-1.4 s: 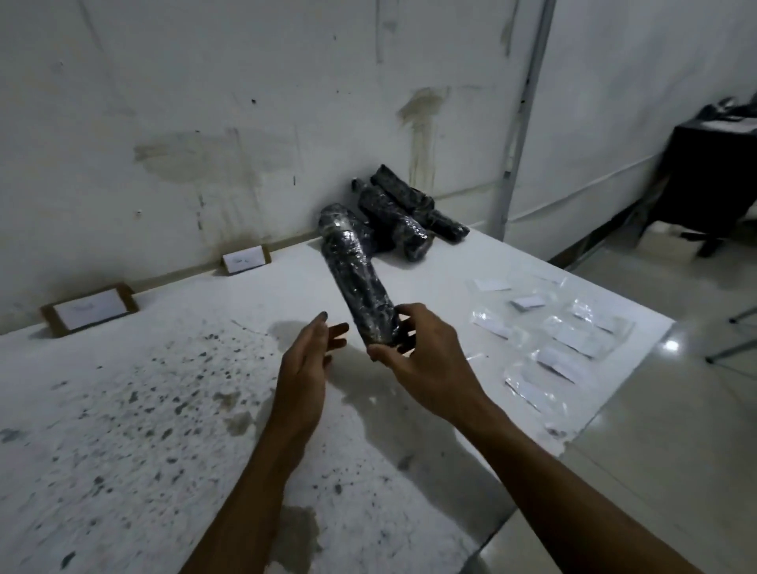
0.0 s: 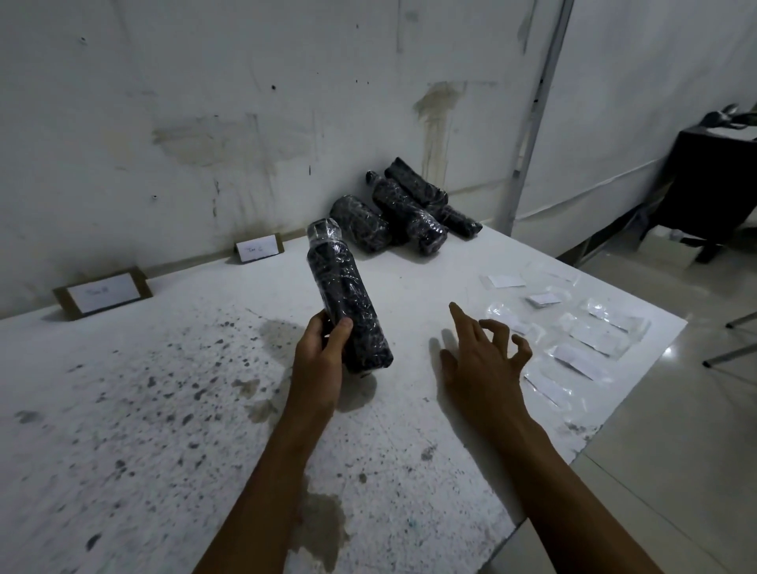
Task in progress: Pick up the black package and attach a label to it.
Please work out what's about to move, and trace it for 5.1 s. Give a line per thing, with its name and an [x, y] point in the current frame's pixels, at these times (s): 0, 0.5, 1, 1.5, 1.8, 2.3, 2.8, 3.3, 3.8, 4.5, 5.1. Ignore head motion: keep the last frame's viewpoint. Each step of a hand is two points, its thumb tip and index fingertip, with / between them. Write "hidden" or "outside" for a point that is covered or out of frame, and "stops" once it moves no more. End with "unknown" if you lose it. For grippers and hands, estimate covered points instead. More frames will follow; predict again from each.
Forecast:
slim black wrapped bottle package: [349, 296] [348, 296] [349, 298] [350, 298] [348, 296] [281, 289] [275, 293] [276, 293] [282, 295] [279, 297] [278, 302]
white taped label marked Tim A: [479, 345] [479, 345] [447, 339] [452, 339] [451, 316] [366, 264] [320, 285] [294, 282] [284, 298] [276, 301] [274, 305]
left hand: [345, 317]/[353, 311] [345, 316]/[352, 309] [346, 316]/[352, 308] [346, 316]/[353, 310] [344, 315]/[350, 308] [272, 316]/[288, 304] [270, 319]/[280, 299] [248, 303]/[291, 295] [268, 291]/[289, 295] [257, 298]/[287, 296] [247, 302]/[280, 304]
right hand: [445, 341]/[457, 300] [456, 348]/[475, 324] [454, 351]/[460, 324] [467, 348]/[456, 345] [452, 324]/[451, 325] [368, 288]/[367, 271] [336, 292]/[339, 282] [316, 297]/[308, 303] [308, 306]/[301, 323] [300, 314]/[297, 326] [294, 315]/[302, 314]

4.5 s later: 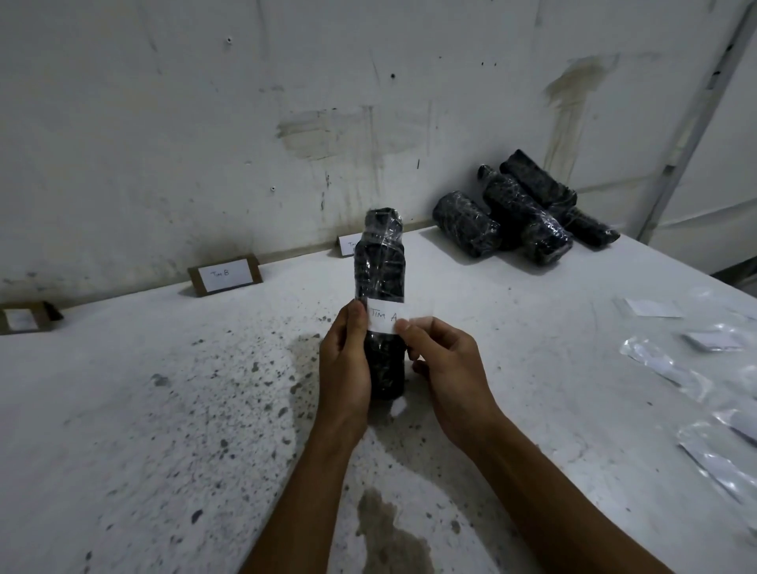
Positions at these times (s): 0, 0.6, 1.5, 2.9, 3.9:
slim black wrapped bottle package: [382, 305] [379, 309] [396, 317] [402, 320] [406, 330]
white taped label marked Tim A: [384, 316] [381, 317] [391, 328] [398, 328] [397, 336]
left hand: [358, 301]/[389, 303] [347, 304]/[380, 310] [363, 307]/[402, 315] [371, 308]/[401, 328] [384, 318]/[426, 351]
right hand: [400, 324]/[396, 337] [394, 324]/[402, 323] [384, 324]/[402, 283] [422, 311]/[414, 284] [394, 365]/[454, 237]

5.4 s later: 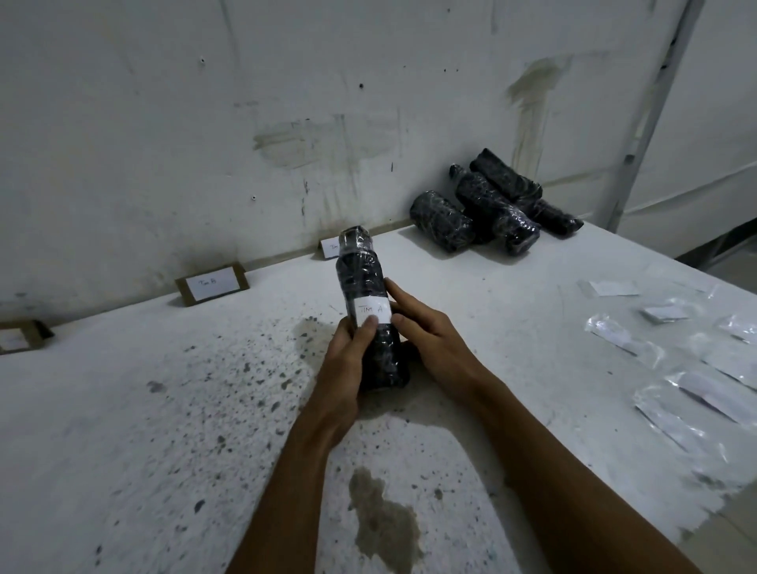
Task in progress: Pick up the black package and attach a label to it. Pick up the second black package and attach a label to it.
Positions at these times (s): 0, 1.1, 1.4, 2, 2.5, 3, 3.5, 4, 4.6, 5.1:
slim black wrapped bottle package: [370, 307] [371, 310] [369, 312] [357, 316] [390, 305] [407, 301] [415, 306] stops
white taped label marked Tim A: [373, 310] [372, 314] [372, 319] [364, 322] [396, 301] [400, 298] [411, 296] stops
large black wrapped bottle package: [494, 209] [494, 209] [494, 209] [494, 209] [494, 209] [494, 209] [494, 209] [494, 209] [485, 202] [504, 177]
left hand: [375, 316]/[380, 306] [346, 307]/[371, 306] [352, 306]/[365, 299] [333, 312]/[360, 305] [360, 318]/[361, 300] [401, 339]/[402, 308] [393, 332]/[389, 304] [382, 313]/[382, 297] [359, 291]/[362, 283] [352, 290]/[358, 280]
right hand: [396, 317]/[387, 280] [383, 324]/[386, 286] [386, 321]/[388, 291] [379, 325]/[381, 291] [383, 338]/[417, 276] [404, 318]/[436, 283] [450, 289]/[451, 285] [494, 282]/[486, 280] [491, 250]/[530, 212] [504, 239]/[540, 208]

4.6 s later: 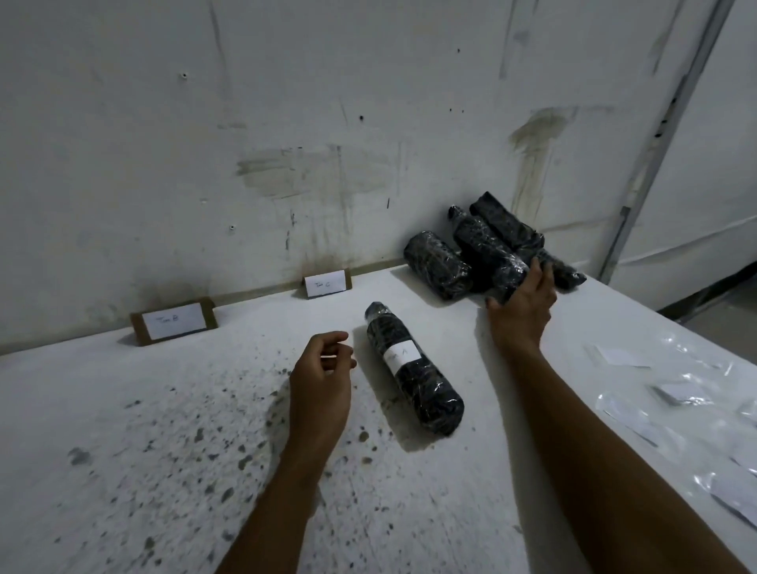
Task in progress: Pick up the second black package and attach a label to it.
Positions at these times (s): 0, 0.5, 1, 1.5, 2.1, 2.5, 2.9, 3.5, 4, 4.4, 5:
large black wrapped bottle package: [487, 251] [509, 227] [548, 281] [507, 439] [478, 454] [452, 435] [408, 418] [357, 401] [377, 409] [420, 442] [414, 446]
white taped label marked Tim B: [716, 560] [716, 560] [716, 560] [716, 560] [716, 560] [668, 523] [579, 436] [483, 401] [454, 432] [452, 432] [425, 461]
left hand: [343, 345]/[347, 336] [335, 345]/[343, 332] [414, 372]/[426, 351] [528, 513]/[491, 449] [487, 503]/[444, 443] [449, 472]/[427, 441] [410, 457]/[393, 425] [355, 435]/[346, 405] [380, 437]/[357, 401] [435, 490]/[389, 410] [395, 465]/[379, 424]
right hand: [490, 301]/[534, 264] [505, 291]/[544, 261] [514, 360]/[564, 324] outside/[530, 464] outside [641, 521]/[650, 494] [551, 441]/[552, 444] [463, 420]/[484, 447] [462, 448]/[450, 439] [470, 434]/[461, 444] [434, 450]/[434, 469]

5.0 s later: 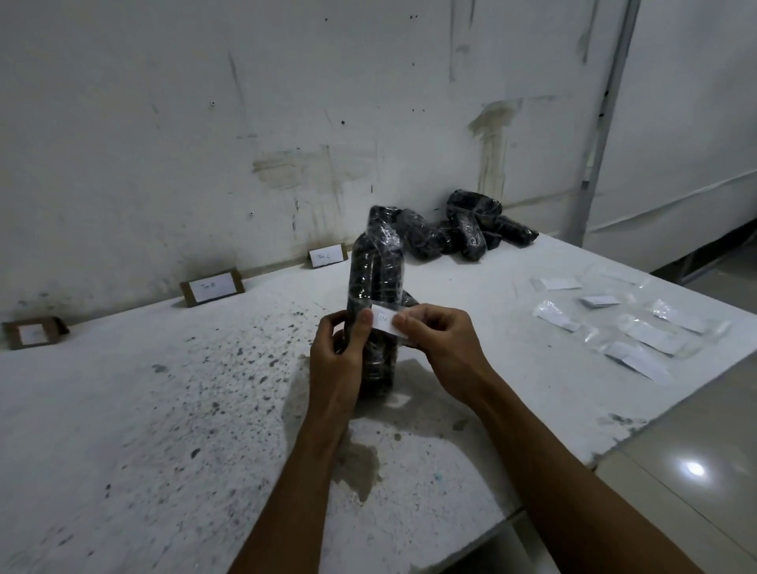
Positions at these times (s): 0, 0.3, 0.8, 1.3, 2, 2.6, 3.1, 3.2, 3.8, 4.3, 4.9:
large black wrapped bottle package: [375, 299] [373, 299] [369, 300] [354, 302] [344, 308] [348, 306] [339, 309] [339, 308] [339, 310] [351, 309] [364, 304]
white taped label marked Tim B: [388, 321] [391, 315] [379, 322] [374, 326] [356, 326] [351, 325] [332, 334] [330, 335] [330, 338] [352, 328] [368, 320]
left hand: [366, 314]/[360, 309] [360, 308]/[371, 311] [355, 306]/[369, 309] [341, 306]/[354, 307] [333, 299]/[351, 303] [340, 304]/[352, 307] [368, 314]/[355, 301] [368, 311]/[352, 300] [363, 312]/[348, 297] [324, 293]/[349, 291] [339, 303]/[359, 295]
right hand: [395, 318]/[395, 327] [401, 311]/[397, 315] [391, 320]/[388, 323] [354, 351]/[377, 294] [372, 328]/[366, 301] [358, 331]/[370, 286] [356, 341]/[367, 287] [357, 339]/[366, 289] [373, 323]/[363, 297] [379, 309]/[375, 290] [385, 296]/[376, 281]

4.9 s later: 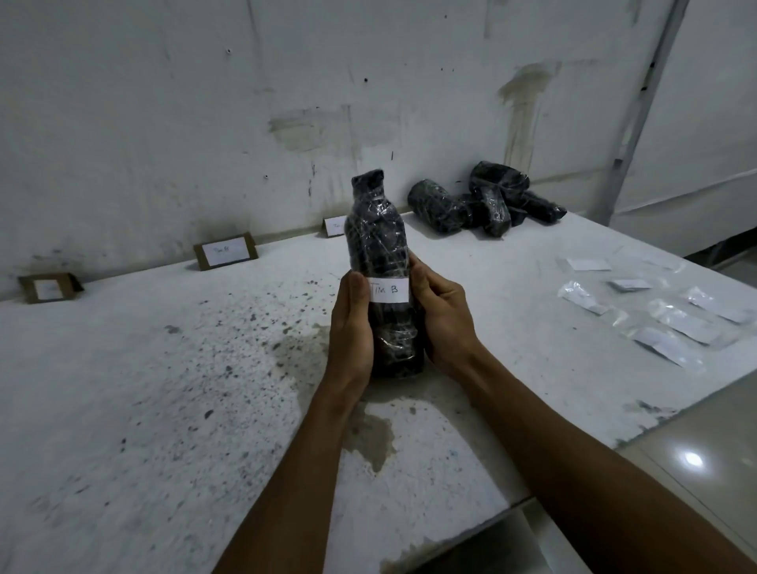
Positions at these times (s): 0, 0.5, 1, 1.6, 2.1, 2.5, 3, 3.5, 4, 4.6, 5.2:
large black wrapped bottle package: [383, 273] [370, 279] [369, 278] [373, 274] [375, 271] [364, 271] [362, 273] [356, 273] [354, 274] [350, 278] [359, 281]
white taped label marked Tim B: [388, 290] [367, 293] [367, 290] [377, 294] [380, 291] [370, 289] [372, 294] [363, 292] [366, 292] [348, 294] [355, 297]
left hand: [358, 271]/[378, 265] [337, 276]/[375, 272] [335, 277]/[378, 273] [347, 272]/[372, 266] [342, 275]/[364, 260] [340, 274]/[367, 262] [353, 272]/[361, 264] [326, 275]/[361, 278] [357, 268]/[358, 260] [314, 277]/[365, 278] [326, 281]/[377, 282]
right hand: [407, 266]/[396, 251] [393, 282]/[388, 249] [402, 269]/[392, 264] [388, 268]/[390, 261] [389, 272]/[381, 260] [389, 289]/[381, 252] [389, 303]/[374, 256] [384, 304]/[369, 256] [376, 319]/[377, 255] [380, 293]/[375, 257] [386, 294]/[377, 263]

